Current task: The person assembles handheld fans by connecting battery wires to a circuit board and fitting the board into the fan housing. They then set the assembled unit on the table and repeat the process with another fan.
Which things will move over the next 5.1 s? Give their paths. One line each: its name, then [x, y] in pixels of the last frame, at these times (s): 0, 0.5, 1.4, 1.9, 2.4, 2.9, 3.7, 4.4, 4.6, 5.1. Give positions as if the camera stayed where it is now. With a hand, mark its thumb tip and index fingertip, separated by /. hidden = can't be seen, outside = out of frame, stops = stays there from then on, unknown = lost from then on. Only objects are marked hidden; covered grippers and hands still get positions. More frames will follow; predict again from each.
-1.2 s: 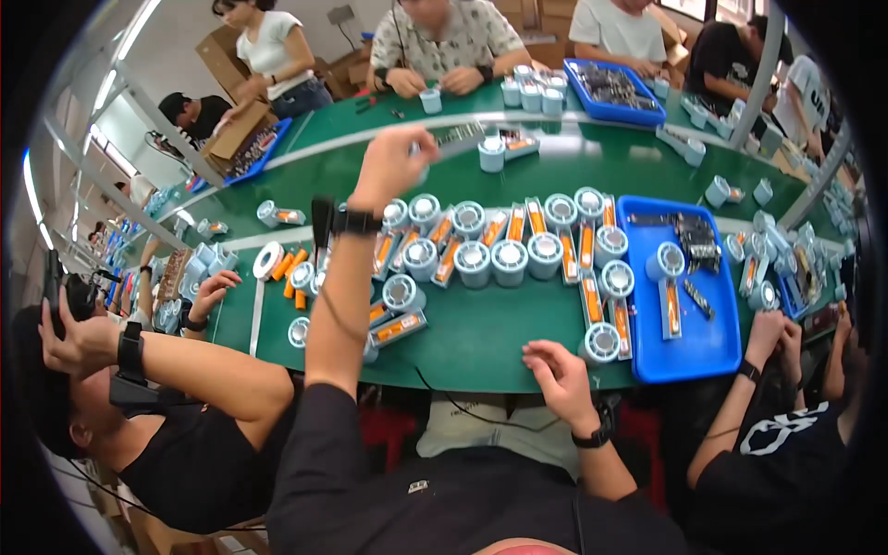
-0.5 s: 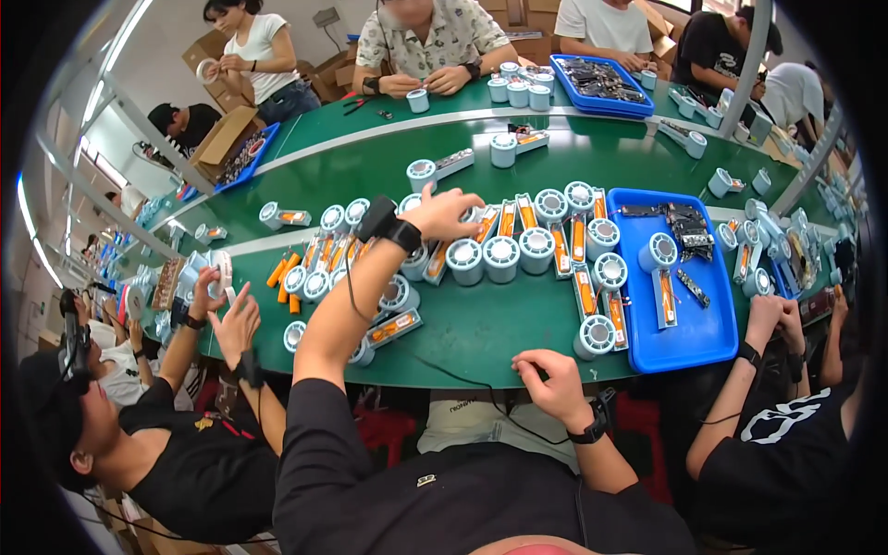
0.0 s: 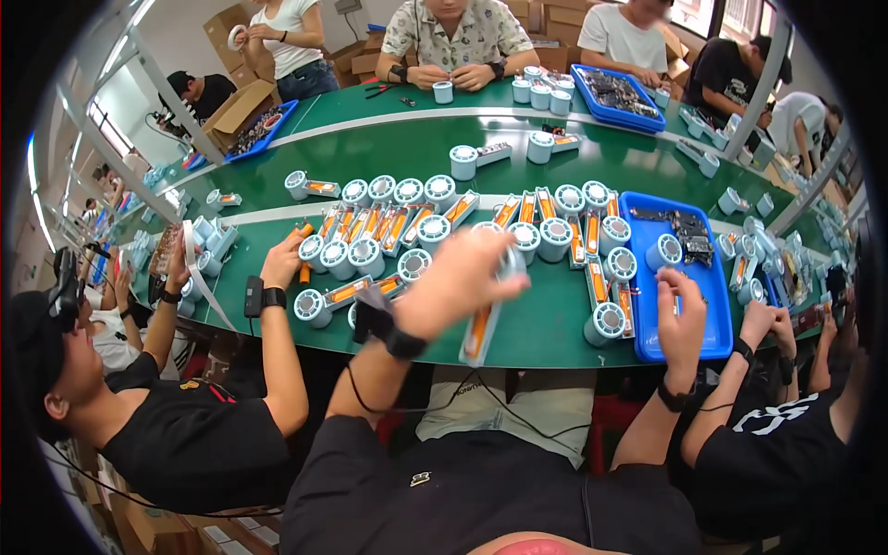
light blue handheld fan with orange battery: [491, 298] [493, 325] [502, 316] [502, 305] stops
small black circuit board: [688, 287] [688, 287] [691, 303] [504, 336] [479, 322] [479, 327] [475, 323] [476, 329] [471, 325] [485, 338]
left hand: [519, 274]/[508, 234] [507, 345]/[482, 291] [508, 379]/[501, 322] [495, 356]/[506, 327] [486, 340]/[491, 307] [496, 334]/[498, 316] [498, 332]/[499, 315] [497, 335]/[498, 319] [493, 332]/[494, 316] [514, 349]/[511, 332]
right hand: [652, 294]/[656, 279] [658, 309]/[685, 279] [696, 310]/[706, 309] [532, 344]/[523, 333] [509, 351]/[506, 331] [501, 340]/[502, 325] [521, 323]/[518, 314] [512, 329]/[511, 323] [516, 327]/[510, 319] [526, 352]/[515, 342]

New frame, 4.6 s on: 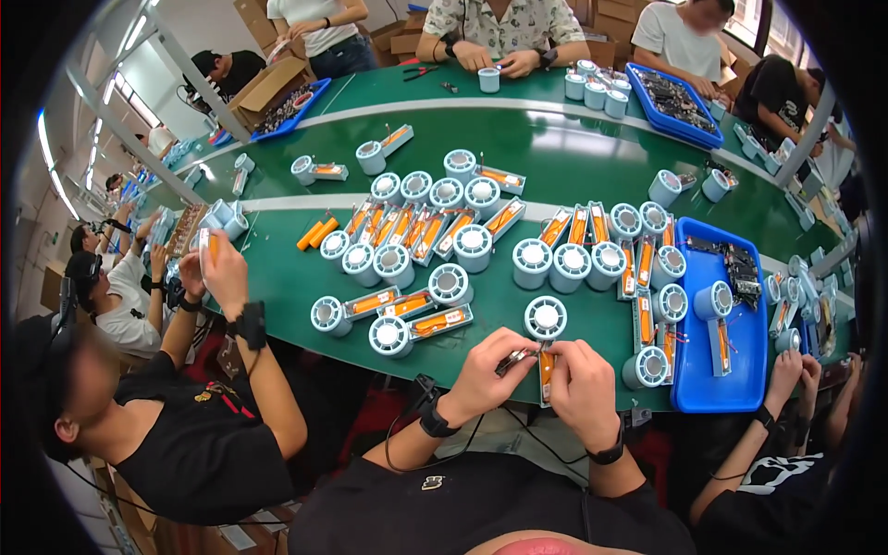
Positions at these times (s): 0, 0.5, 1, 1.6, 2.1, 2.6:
small black circuit board: [513, 361] [535, 375] [522, 370] [507, 364] [501, 360] [501, 357]
left hand: [533, 363]/[537, 348] [553, 387]/[554, 367] [539, 379]/[559, 362] [532, 362]/[532, 352] [528, 362]/[523, 349] [518, 348]/[523, 339]
right hand: [559, 362]/[554, 352] [564, 388]/[555, 377] [569, 394]/[560, 380] [557, 375]/[555, 360] [537, 360]/[535, 350] [533, 355]/[532, 348]

